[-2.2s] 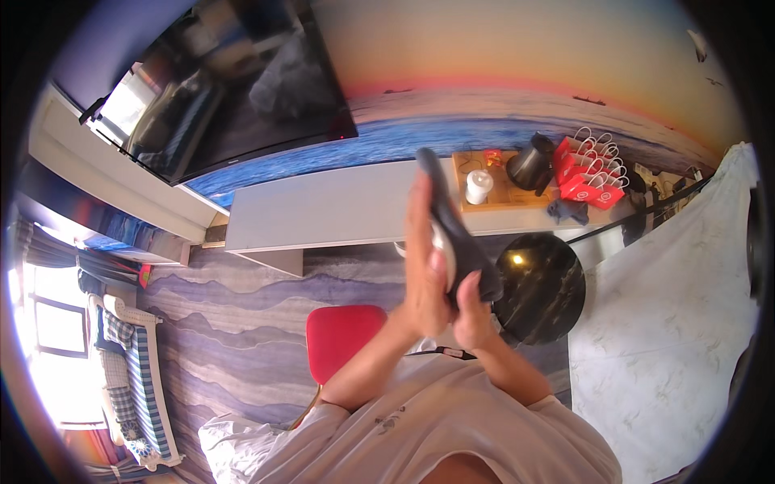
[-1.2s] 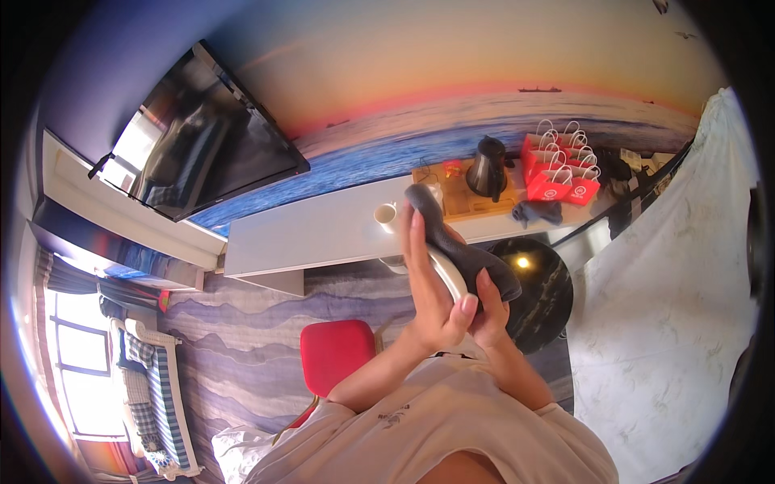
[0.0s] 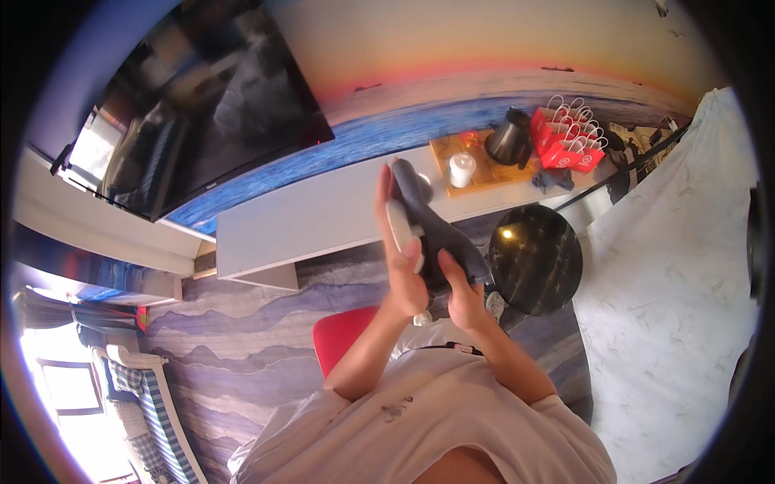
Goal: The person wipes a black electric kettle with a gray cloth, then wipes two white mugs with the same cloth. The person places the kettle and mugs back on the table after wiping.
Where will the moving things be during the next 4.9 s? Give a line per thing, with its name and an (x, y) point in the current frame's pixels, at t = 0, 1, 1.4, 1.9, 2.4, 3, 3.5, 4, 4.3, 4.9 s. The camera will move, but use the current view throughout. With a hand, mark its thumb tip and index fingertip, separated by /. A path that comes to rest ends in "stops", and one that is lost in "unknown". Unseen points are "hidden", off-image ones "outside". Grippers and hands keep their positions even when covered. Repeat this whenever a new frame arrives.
gray cloth: (442, 236) (392, 314) (437, 328) (558, 296) (621, 270) (589, 262) (534, 229) (492, 229) (476, 241) (506, 196)
white mug lid with knob: (403, 232) (347, 304) (416, 308) (550, 274) (632, 246) (600, 220) (533, 212) (475, 218) (454, 212) (570, 228)
left hand: (413, 239)/(383, 170) (356, 333)/(350, 233) (429, 330)/(442, 256) (541, 317)/(557, 224) (640, 278)/(633, 201) (614, 233)/(600, 187) (543, 226)/(513, 163) (486, 227)/(456, 172) (473, 210)/(436, 170) (580, 246)/(583, 216)
right hand: (440, 252)/(424, 237) (388, 316)/(378, 273) (444, 313)/(441, 281) (556, 290)/(561, 259) (611, 265)/(631, 235) (586, 247)/(597, 215) (566, 247)/(500, 196) (475, 251)/(469, 225) (470, 252)/(462, 240) (555, 228)/(518, 203)

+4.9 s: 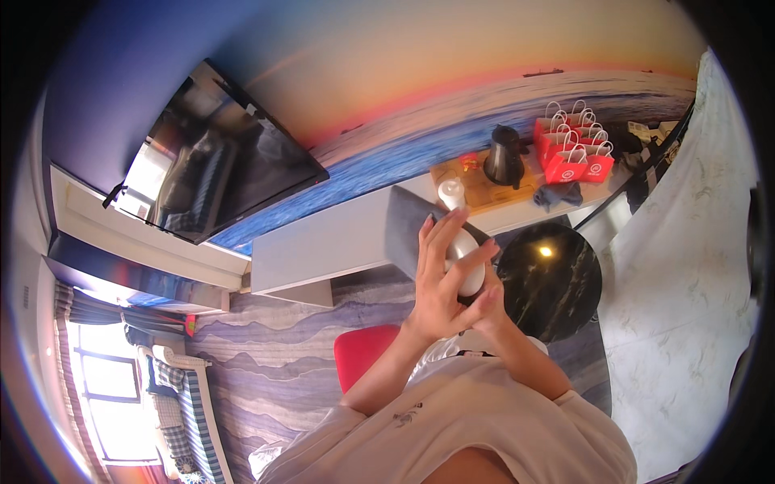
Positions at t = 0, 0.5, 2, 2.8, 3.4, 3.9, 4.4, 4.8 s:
gray cloth: (412, 230) (509, 253) (351, 282) (281, 278) (339, 252) (423, 235) (442, 224) (363, 255)
white mug lid with knob: (465, 260) (477, 225) (318, 262) (269, 273) (330, 262) (385, 213) (413, 237) (332, 256)
left hand: (484, 279)/(482, 246) (494, 236)/(460, 185) (317, 277)/(317, 223) (260, 279)/(269, 234) (326, 267)/(317, 224) (387, 228)/(363, 165) (428, 257)/(402, 191) (341, 272)/(306, 217)
right hand: (470, 258)/(433, 235) (537, 253)/(482, 218) (352, 305)/(346, 275) (279, 308)/(281, 269) (342, 284)/(337, 246) (416, 255)/(399, 252) (463, 241)/(420, 220) (372, 281)/(355, 255)

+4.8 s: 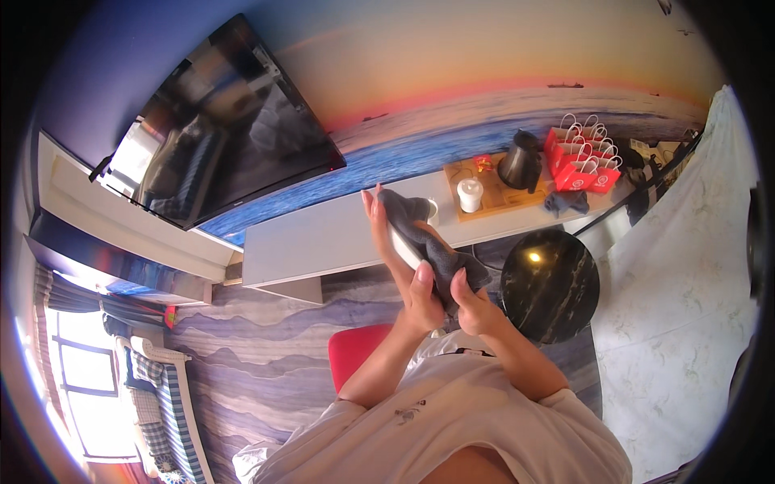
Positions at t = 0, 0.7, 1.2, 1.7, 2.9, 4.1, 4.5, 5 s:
gray cloth: (434, 248) (398, 288) (349, 290) (395, 288) (558, 257) (424, 212) (395, 232) (353, 224)
white mug lid with knob: (406, 247) (361, 252) (321, 276) (365, 266) (540, 221) (404, 220) (386, 259) (362, 250)
left hand: (421, 266)/(369, 199) (360, 252)/(380, 225) (308, 276)/(334, 241) (359, 266)/(379, 237) (559, 240)/(514, 184) (409, 240)/(381, 176) (377, 267)/(363, 209) (323, 228)/(348, 186)
right hand: (452, 276)/(416, 248) (391, 285)/(388, 276) (340, 306)/(338, 264) (386, 293)/(380, 265) (580, 216)/(552, 205) (438, 238)/(407, 214) (401, 248)/(385, 222) (352, 273)/(360, 229)

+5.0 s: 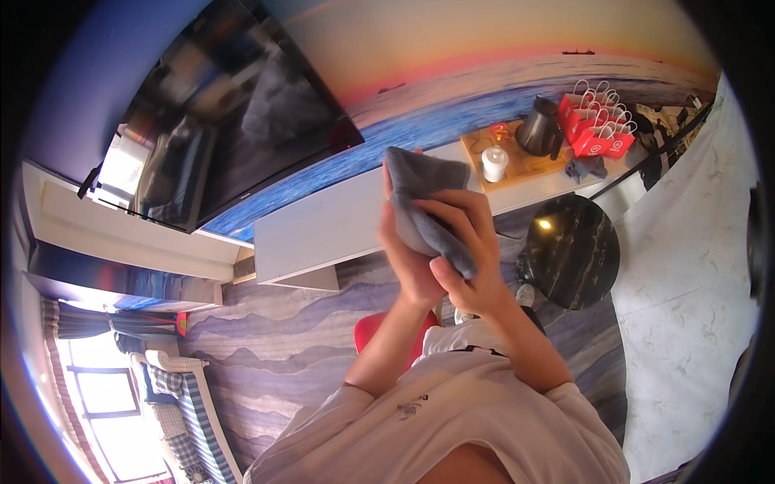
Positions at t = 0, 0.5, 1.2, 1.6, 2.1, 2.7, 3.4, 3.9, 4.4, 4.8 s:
gray cloth: (424, 200) (459, 244) (538, 193) (568, 178) (547, 190) (529, 175) (473, 137) (466, 172) (460, 194) (451, 208)
white mug lid with knob: (448, 229) (423, 217) (529, 164) (576, 158) (528, 159) (484, 163) (472, 152) (443, 147) (430, 218) (424, 244)
left hand: (384, 207)/(400, 157) (459, 236)/(390, 124) (562, 174)/(472, 83) (594, 168)/(569, 100) (526, 137)/(514, 118) (500, 148)/(461, 147) (494, 153)/(457, 149) (455, 157)/(436, 121) (431, 174)/(435, 159) (417, 222)/(428, 221)
right hand: (429, 258)/(430, 204) (450, 257)/(442, 200) (547, 207)/(536, 158) (550, 150)/(525, 137) (539, 195)/(540, 160) (566, 208)/(502, 150) (490, 164)/(453, 161) (467, 180)/(442, 159) (476, 187)/(450, 173) (472, 197)/(452, 199)

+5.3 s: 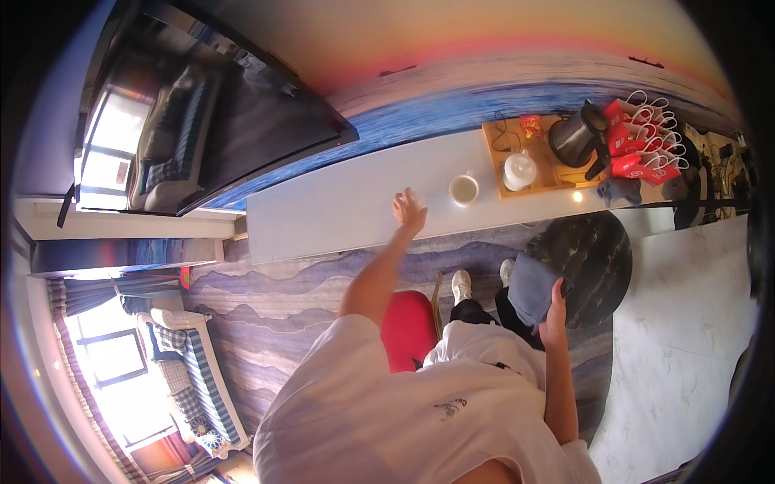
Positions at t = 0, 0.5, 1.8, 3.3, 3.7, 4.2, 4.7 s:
gray cloth: (530, 288) (527, 285) (474, 252) (631, 330) (626, 292) (617, 234) (610, 215)
white mug lid with knob: (404, 208) (436, 201) hidden hidden hidden (599, 362) (599, 362)
white mug: (464, 190) (464, 190) (430, 258) (615, 332) (609, 326) (637, 314) (639, 306)
left hand: (425, 210)/(407, 188) (453, 213)/(435, 185) (396, 242)/(433, 206) (610, 386)/(589, 289) (620, 362)/(570, 276) (637, 333)/(630, 282) (634, 324)/(644, 289)
right hand: (559, 278)/(540, 275) (557, 278)/(540, 275) (467, 291)/(477, 244) (591, 395)/(608, 289) (595, 347)/(593, 280) (644, 309)/(620, 251) (635, 284)/(611, 249)

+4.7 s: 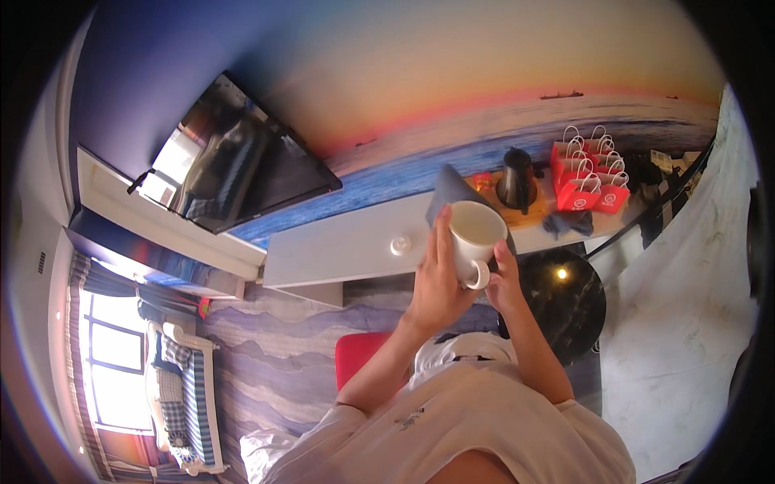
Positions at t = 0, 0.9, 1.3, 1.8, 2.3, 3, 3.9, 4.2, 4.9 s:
gray cloth: (451, 191) (351, 230) (348, 255) (382, 276) (423, 250) (435, 248) (375, 247) (373, 239) (371, 254)
white mug: (473, 240) (340, 259) (326, 249) (333, 270) (375, 238) (410, 192) (323, 207) (321, 207) (312, 217)
left hand: (492, 268)/(437, 205) (344, 264)/(335, 211) (331, 259)/(341, 188) (330, 288)/(351, 235) (363, 276)/(376, 194) (404, 181)/(403, 148) (299, 199)/(316, 178) (308, 198)/(298, 181) (306, 229)/(284, 171)
right hand: (491, 240)/(476, 224) (340, 251)/(356, 246) (322, 294)/(338, 257) (347, 297)/(359, 268) (385, 260)/(396, 232) (418, 256)/(421, 214) (369, 260)/(352, 227) (358, 257)/(353, 238) (363, 244)/(354, 226)

